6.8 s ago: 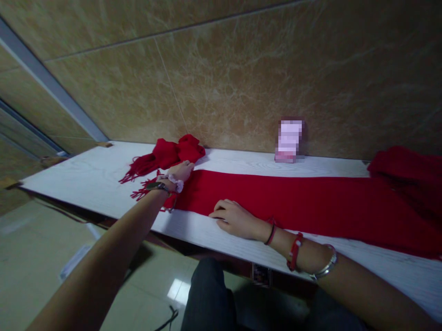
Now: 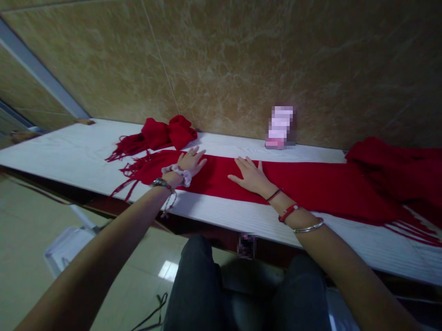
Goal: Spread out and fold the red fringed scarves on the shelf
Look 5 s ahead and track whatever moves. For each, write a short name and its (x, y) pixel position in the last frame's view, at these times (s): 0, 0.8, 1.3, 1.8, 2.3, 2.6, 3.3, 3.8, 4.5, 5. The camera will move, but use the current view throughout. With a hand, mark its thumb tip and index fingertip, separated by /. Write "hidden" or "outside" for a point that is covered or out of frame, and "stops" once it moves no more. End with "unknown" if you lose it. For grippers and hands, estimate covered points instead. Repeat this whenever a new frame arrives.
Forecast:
red fringed scarf: (268, 177) (270, 177) (262, 173) (249, 179) (256, 174) (247, 179) (246, 178) (240, 179) (244, 177) (249, 178)
left hand: (205, 161)/(204, 153) (222, 165)/(223, 158) (221, 165)/(220, 157) (220, 164)/(218, 156) (219, 164)/(218, 157) (219, 164)/(218, 157) (219, 164)/(218, 157) (219, 164)/(217, 157) (221, 163)/(221, 156) (234, 167)/(236, 159)
right hand: (227, 179)/(232, 162) (236, 177)/(237, 165) (231, 169)/(233, 157) (273, 172)/(279, 162) (227, 180)/(232, 167) (264, 181)/(270, 169) (259, 189)/(262, 174) (246, 170)/(251, 159) (276, 173)/(281, 160) (314, 170)/(314, 163)

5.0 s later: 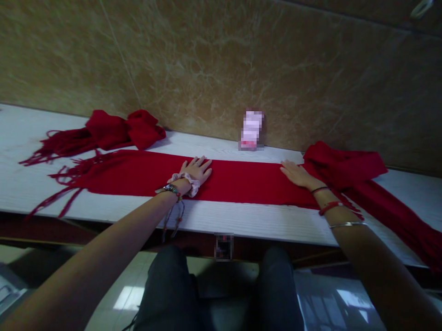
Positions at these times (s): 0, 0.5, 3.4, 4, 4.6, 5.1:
red fringed scarf: (224, 180) (223, 182) (211, 173) (286, 177) (284, 190) (272, 193)
right hand: (281, 170)/(280, 164) (251, 180)/(249, 165) (216, 191)/(217, 195) (336, 185)/(326, 182) (335, 201)/(326, 199) (315, 188)/(312, 179)

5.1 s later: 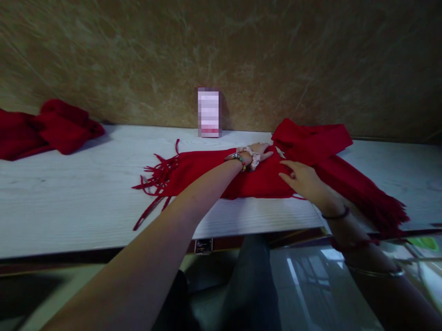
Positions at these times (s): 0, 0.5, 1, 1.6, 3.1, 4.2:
red fringed scarf: (242, 182) (207, 179) (209, 178) (209, 176) (196, 158) (212, 184)
left hand: (272, 154)/(268, 150) (228, 144)/(231, 133) (216, 158)/(219, 148) (214, 160)/(215, 148) (226, 189)/(241, 173) (226, 171)/(220, 153)
right hand: (281, 172)/(279, 162) (246, 165)/(239, 157) (238, 161)/(234, 151) (237, 146)/(238, 136) (245, 144)/(240, 139) (231, 154)/(230, 145)

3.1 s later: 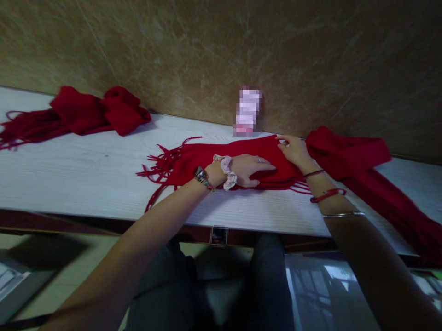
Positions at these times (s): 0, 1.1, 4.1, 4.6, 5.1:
red fringed scarf: (231, 153) (240, 179) (252, 159) (260, 159) (263, 158)
left hand: (260, 186)/(275, 173) (258, 169)/(252, 151) (175, 138)/(183, 139) (208, 163)/(207, 154) (193, 144)/(199, 138)
right hand: (279, 145)/(274, 140) (262, 154)/(261, 144) (213, 174)/(208, 160) (222, 156)/(218, 159) (225, 151)/(225, 152)

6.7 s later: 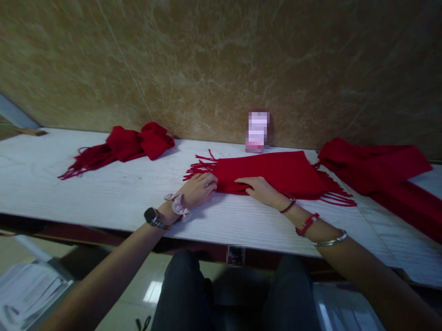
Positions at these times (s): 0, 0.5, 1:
left hand: (214, 189)/(214, 190) (221, 190)/(221, 176) (217, 159)/(225, 160)
right hand: (247, 189)/(232, 181) (240, 184)/(231, 181) (239, 186)/(233, 172)

